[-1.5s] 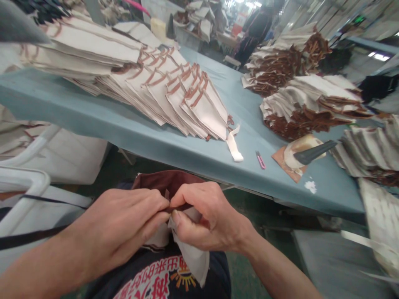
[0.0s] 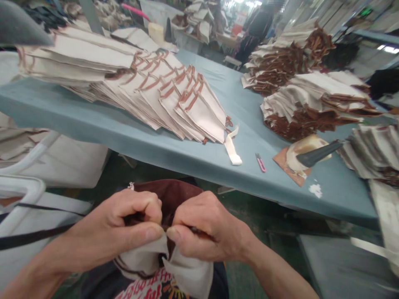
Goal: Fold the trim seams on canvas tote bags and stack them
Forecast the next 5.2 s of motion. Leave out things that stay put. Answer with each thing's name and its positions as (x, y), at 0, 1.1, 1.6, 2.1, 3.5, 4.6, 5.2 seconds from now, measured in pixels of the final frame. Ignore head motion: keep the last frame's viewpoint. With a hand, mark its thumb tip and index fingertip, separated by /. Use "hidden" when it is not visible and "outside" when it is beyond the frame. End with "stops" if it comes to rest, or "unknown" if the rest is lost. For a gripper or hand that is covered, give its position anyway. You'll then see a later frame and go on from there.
cream canvas tote bag with brown lining: (167, 241) (159, 237) (157, 240) (155, 241) (146, 247) (149, 247) (145, 247)
left hand: (158, 224)/(134, 236) (158, 217)/(160, 228) (164, 212)/(160, 221) (157, 212)/(158, 221) (154, 211)/(156, 228) (157, 215)/(163, 226) (153, 214)/(154, 233)
right hand: (163, 235)/(184, 245) (185, 186)/(181, 196) (180, 184)/(178, 195) (180, 186)/(180, 196) (169, 206)/(164, 216) (174, 210)/(172, 222) (166, 214)/(168, 217)

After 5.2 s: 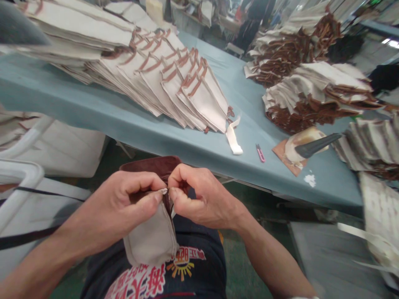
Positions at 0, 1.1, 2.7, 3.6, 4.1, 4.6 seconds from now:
cream canvas tote bag with brown lining: (155, 223) (156, 233) (145, 222) (150, 227) stops
left hand: (161, 194)/(162, 211) (150, 195)/(156, 210) unknown
right hand: (174, 193)/(177, 196) (173, 189)/(167, 199) (157, 190)/(154, 201) (165, 184)/(163, 197) (166, 190)/(166, 199) (157, 192)/(163, 201)

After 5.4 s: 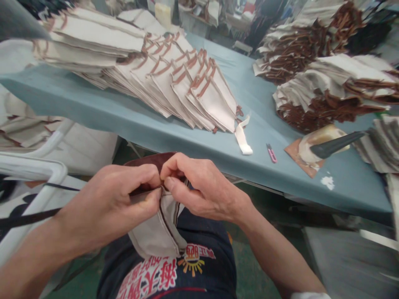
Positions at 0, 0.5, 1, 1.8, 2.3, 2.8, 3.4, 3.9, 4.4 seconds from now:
cream canvas tote bag with brown lining: (159, 223) (155, 221) (157, 223) (162, 223) (161, 223) (158, 223) (151, 228) (152, 226) (154, 226)
left hand: (153, 185)/(149, 203) (149, 180)/(149, 194) (146, 185)/(148, 200) (151, 184)/(162, 195) (152, 186)/(156, 199) (151, 193)/(153, 202) (143, 195)/(147, 206) (142, 196)/(148, 201) (146, 193)/(150, 205)
right hand: (166, 183)/(165, 186) (160, 179)/(168, 195) (152, 188)/(174, 197) (163, 198)/(174, 200) (166, 197)/(173, 199) (159, 199)/(169, 202) (156, 202)/(162, 206) (156, 200)/(165, 209) (159, 200)/(168, 206)

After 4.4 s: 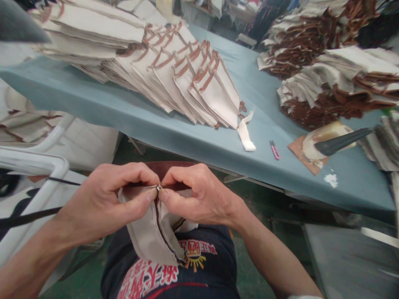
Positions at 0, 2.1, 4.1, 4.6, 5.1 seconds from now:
cream canvas tote bag with brown lining: (157, 221) (150, 226) (148, 229) (147, 231) (143, 234)
right hand: (162, 194)/(170, 201) (157, 195)/(174, 197) (154, 208)/(165, 209) (130, 216)/(168, 205) (151, 208)/(169, 212)

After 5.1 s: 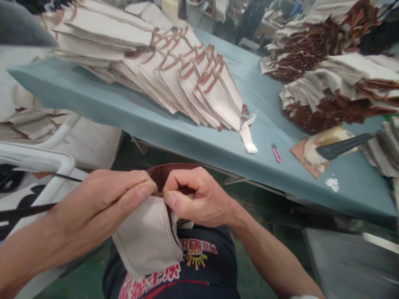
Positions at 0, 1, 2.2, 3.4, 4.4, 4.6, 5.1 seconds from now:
cream canvas tote bag with brown lining: (153, 228) (168, 232) (175, 216) (169, 225) (185, 214) (177, 211) (174, 203)
right hand: (160, 204)/(177, 209) (184, 192)/(197, 195) (183, 193)/(201, 194) (177, 194)/(191, 202) (211, 163)/(219, 176) (196, 163)/(202, 171) (184, 157)/(189, 164)

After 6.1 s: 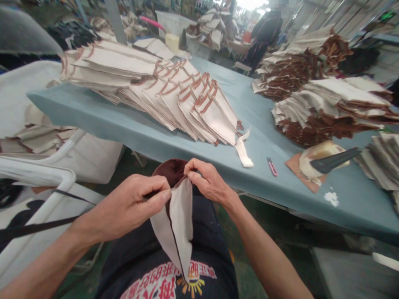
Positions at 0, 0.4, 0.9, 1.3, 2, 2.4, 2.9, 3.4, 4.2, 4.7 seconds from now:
cream canvas tote bag with brown lining: (175, 214) (166, 227) (167, 232) (164, 239) (166, 233) (173, 231) (169, 246) (172, 250) (171, 240) (169, 241)
left hand: (170, 192)/(150, 208) (168, 198)/(147, 222) (163, 212)/(166, 231) (149, 211)/(153, 226) unknown
right hand: (189, 174)/(188, 177) (153, 215)/(176, 207) (167, 215)/(180, 218) (168, 221)/(178, 221) (169, 211)/(173, 211) (167, 212)/(179, 208) (180, 225)/(180, 227) (169, 228)/(171, 222) (177, 213)/(182, 217) (168, 209)/(173, 219)

